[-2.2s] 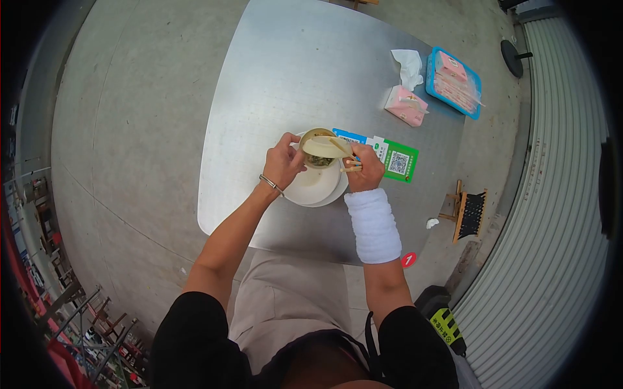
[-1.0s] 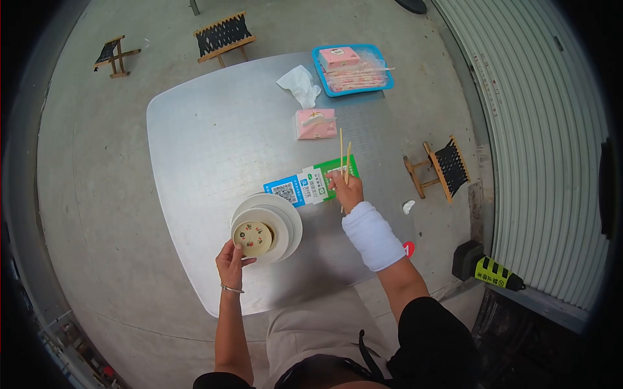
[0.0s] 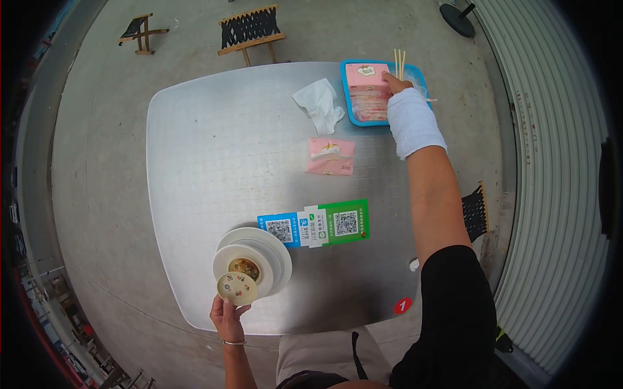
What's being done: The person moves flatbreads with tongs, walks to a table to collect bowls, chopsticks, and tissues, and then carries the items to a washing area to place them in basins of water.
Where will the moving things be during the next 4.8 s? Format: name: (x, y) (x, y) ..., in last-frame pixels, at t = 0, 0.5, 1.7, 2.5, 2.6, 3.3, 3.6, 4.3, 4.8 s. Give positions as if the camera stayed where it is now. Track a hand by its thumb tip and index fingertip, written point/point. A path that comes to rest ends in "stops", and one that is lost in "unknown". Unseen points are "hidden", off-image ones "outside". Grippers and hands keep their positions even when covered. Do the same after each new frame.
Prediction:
stack of white plates and bowl: (249, 263) (249, 263) (249, 263) (249, 263) (249, 263) (249, 263) (249, 263) (249, 266) (252, 276)
small beige patterned dish: (237, 289) (236, 290) (244, 285) (230, 297) (226, 300) (227, 290) (261, 300) (281, 265) (283, 280)
bunch of wooden chopsticks: (400, 68) (437, 130) (428, 103) (399, 171) (378, 184) (344, 250) (313, 284) (306, 250) (289, 255)
sealed pink tissue pack: (367, 76) (399, 116) (391, 212) stops
opened pink tissue pack: (330, 157) (330, 157) (377, 85) (350, 147) (330, 163) (244, 168) stops
blue basket of wrapped chopsticks: (382, 94) (382, 94) (382, 94) (367, 159) (348, 174) (264, 179) stops
left hand: (227, 297)/(230, 289) (226, 300)/(228, 290) (232, 296)/(236, 287) (218, 307)/(221, 297) (215, 310)/(217, 299) (216, 297)/(218, 289) (247, 305)/(251, 297) (212, 277)/(213, 269) (220, 279)/(223, 274)
right hand: (382, 75)/(388, 84) (418, 123)/(416, 123) (402, 105)/(404, 107) (380, 194)/(385, 187) (362, 210)/(367, 202) (326, 252)/(323, 261) (298, 298)/(296, 289) (293, 262)/(295, 253) (289, 268)/(286, 257)

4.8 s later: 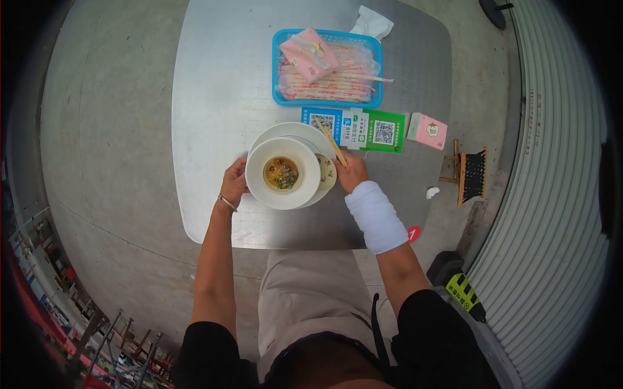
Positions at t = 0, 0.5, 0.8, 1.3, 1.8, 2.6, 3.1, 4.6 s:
stack of white plates and bowl: (287, 169) (310, 223) (311, 244) (257, 322) (221, 375) (187, 378) (146, 363) (97, 331)
small beige patterned dish: (326, 172) (348, 210) (342, 222) (248, 316) (199, 374) (174, 380) (137, 363) (93, 331)
small beige sauce dish: (281, 173) (301, 227) (306, 248) (264, 316) (226, 368) (188, 379) (148, 362) (98, 330)
bunch of wooden chopsticks: (336, 147) (416, 147) (422, 124) (398, 221) (229, 325) (110, 327) (98, 305) (73, 293)
sealed pink tissue pack: (427, 130) (427, 130) (421, 131) (396, 235) (250, 324) (117, 327) (104, 305) (77, 294)
left hand: (254, 168)/(256, 163) (277, 225)/(280, 215) (282, 255)/(285, 246) (245, 344)/(244, 336) (232, 387)/(228, 384) outside/(188, 385) (150, 371)/(148, 368) (98, 335)/(98, 334)
right hand: (334, 160)/(332, 150) (397, 170)/(403, 155) (426, 151)/(437, 115) (391, 249)/(397, 220) (249, 337)/(237, 318) (120, 332)/(112, 325) (108, 312)/(104, 303) (78, 297)/(76, 292)

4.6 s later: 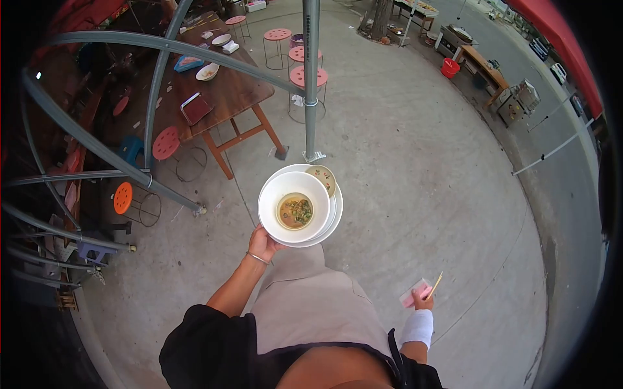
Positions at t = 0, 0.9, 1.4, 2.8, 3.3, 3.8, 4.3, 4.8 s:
stack of white plates and bowl: (297, 206) (355, 66) (319, 55) (231, 79) (227, 80) (232, 72) (241, 79) (238, 80)
small beige patterned dish: (322, 179) (359, 53) (314, 44) (219, 78) (214, 84) (218, 80) (227, 85) (225, 84)
small beige sauce dish: (294, 211) (355, 68) (321, 57) (234, 79) (230, 78) (234, 70) (243, 77) (240, 78)
bunch of wooden chopsticks: (434, 287) (450, 131) (402, 62) (231, 36) (188, 48) (194, 59) (216, 64) (216, 59)
sealed pink tissue pack: (416, 294) (443, 143) (401, 73) (240, 44) (195, 55) stops
left hand: (273, 223)/(280, 215) (347, 71)/(349, 71) (319, 61)/(318, 61) (234, 81)/(232, 84) (231, 77)/(230, 83) (238, 67)/(236, 73) (248, 76)/(246, 81) (244, 79)/(242, 84)
right hand: (413, 293)/(423, 291) (439, 137)/(446, 138) (399, 71)/(401, 68) (236, 39)/(235, 40) (193, 52)/(195, 49) (200, 56)/(200, 57) (222, 62)/(223, 62) (222, 59)/(223, 61)

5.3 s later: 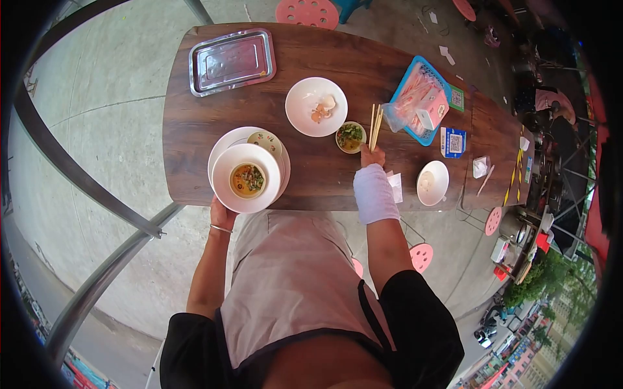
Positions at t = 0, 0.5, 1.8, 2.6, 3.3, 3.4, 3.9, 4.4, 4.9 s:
stack of white plates and bowl: (247, 174) (251, 171) (247, 152) (248, 146) (249, 151) (250, 152) (222, 159) (245, 152) (353, 173)
small beige patterned dish: (266, 143) (271, 138) (271, 112) (275, 103) (270, 110) (277, 113) (245, 119) (276, 117) (381, 139)
small beige sauce dish: (248, 180) (251, 178) (251, 160) (252, 153) (252, 159) (252, 160) (222, 166) (242, 158) (350, 180)
bunch of wooden chopsticks: (375, 129) (377, 122) (267, 181) (282, 179) (277, 85) (315, 79) (350, 107) (446, 191) (443, 190)
pair of wooden chopsticks: (373, 127) (372, 120) (259, 179) (277, 177) (272, 83) (308, 74) hidden hidden hidden
small beige patterned dish: (350, 137) (344, 140) (240, 158) (240, 150) (260, 118) (271, 121) (241, 124) (270, 121) (377, 142)
white bowl with eggshells: (316, 107) (316, 107) (316, 107) (316, 107) (316, 107) (316, 107) (320, 107) (427, 180) (435, 184)
left hand: (224, 186)/(228, 178) (229, 187)/(230, 177) (227, 177)/(227, 163) (230, 172)/(230, 157) (227, 177)/(227, 163) (226, 178)/(226, 165) (201, 182)/(209, 169) (219, 170)/(229, 159) (335, 194)/(339, 182)
right hand: (363, 144)/(365, 148) (364, 146)/(364, 152) (274, 152)/(272, 147) (286, 138)/(277, 136) (290, 104)/(298, 101) (302, 104)/(306, 106) (339, 123)/(334, 124) (430, 199)/(426, 196) (436, 199)/(438, 201)

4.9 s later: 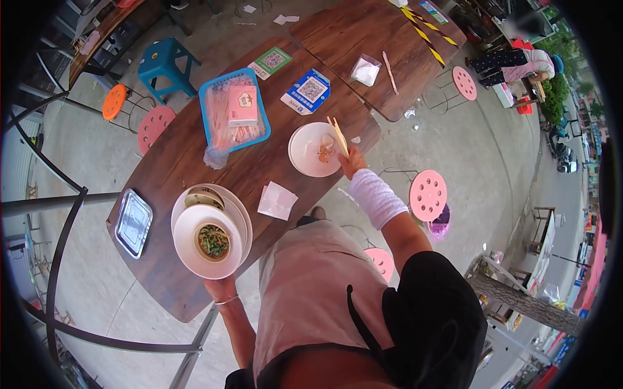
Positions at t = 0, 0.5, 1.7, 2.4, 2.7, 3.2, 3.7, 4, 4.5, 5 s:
stack of white plates and bowl: (209, 236) (255, 184) (468, 80) (517, 90) (528, 98) (544, 110) (551, 116) (553, 115) (556, 112) (554, 103)
small beige patterned dish: (205, 194) (268, 144) (480, 83) (524, 98) (534, 104) (548, 115) (554, 119) (556, 116) (558, 113) (555, 101)
small beige sauce dish: (212, 242) (256, 191) (466, 82) (516, 90) (527, 98) (543, 110) (551, 116) (553, 115) (556, 112) (555, 104)
bunch of wooden chopsticks: (339, 138) (342, 134) (509, 179) (531, 172) (544, 166) (553, 166) (559, 166) (561, 158) (563, 152) (564, 130)
small beige patterned dish: (203, 200) (263, 150) (477, 82) (523, 96) (533, 102) (547, 114) (554, 118) (555, 116) (558, 112) (555, 101)
white bowl with eggshells: (316, 149) (333, 141) (509, 156) (533, 153) (546, 150) (553, 154) (558, 156) (560, 148) (561, 146) (562, 125)
plain white bowl: (312, 153) (319, 151) (501, 162) (526, 157) (540, 154) (550, 157) (556, 159) (559, 150) (560, 147) (561, 125)
left hand: (204, 264)/(207, 250) (263, 215)/(252, 204) (461, 71)/(462, 77) (514, 82)/(513, 87) (526, 92)/(525, 95) (542, 104)/(542, 107) (550, 112)/(550, 114) (553, 111)/(552, 113) (556, 109)/(555, 110) (555, 102)/(554, 103)
right hand: (340, 153)/(347, 151) (341, 151)/(337, 156) (502, 175)/(498, 174) (527, 164)/(524, 163) (541, 161)/(538, 160) (550, 161)/(549, 161) (556, 162)/(555, 162) (559, 155)/(558, 154) (561, 150)/(560, 150) (562, 130)/(561, 130)

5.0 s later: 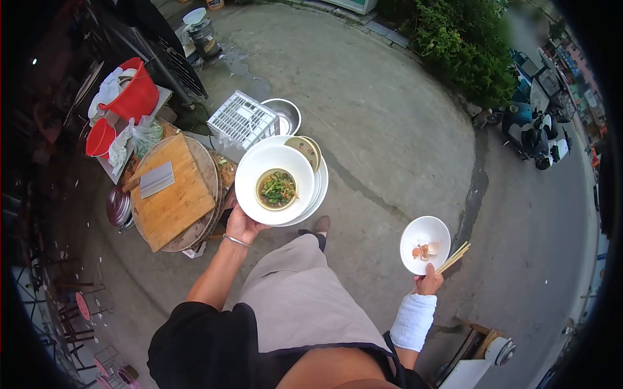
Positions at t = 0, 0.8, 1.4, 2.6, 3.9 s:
stack of white plates and bowl: (278, 182) (322, 22) outside outside outside
small beige patterned dish: (308, 149) (325, 9) outside outside outside
small beige sauce dish: (276, 190) (323, 24) outside outside outside
bunch of wooden chopsticks: (453, 259) (441, 46) outside outside outside
small beige patterned dish: (302, 153) (322, 11) outside outside outside
white bowl with eggshells: (425, 245) (424, 49) outside outside outside
plain white bowl: (425, 247) (425, 50) outside outside outside
left hand: (249, 195)/(262, 190) (314, 25)/(317, 28) outside outside outside
right hand: (430, 265)/(426, 263) (435, 52)/(432, 56) outside outside outside

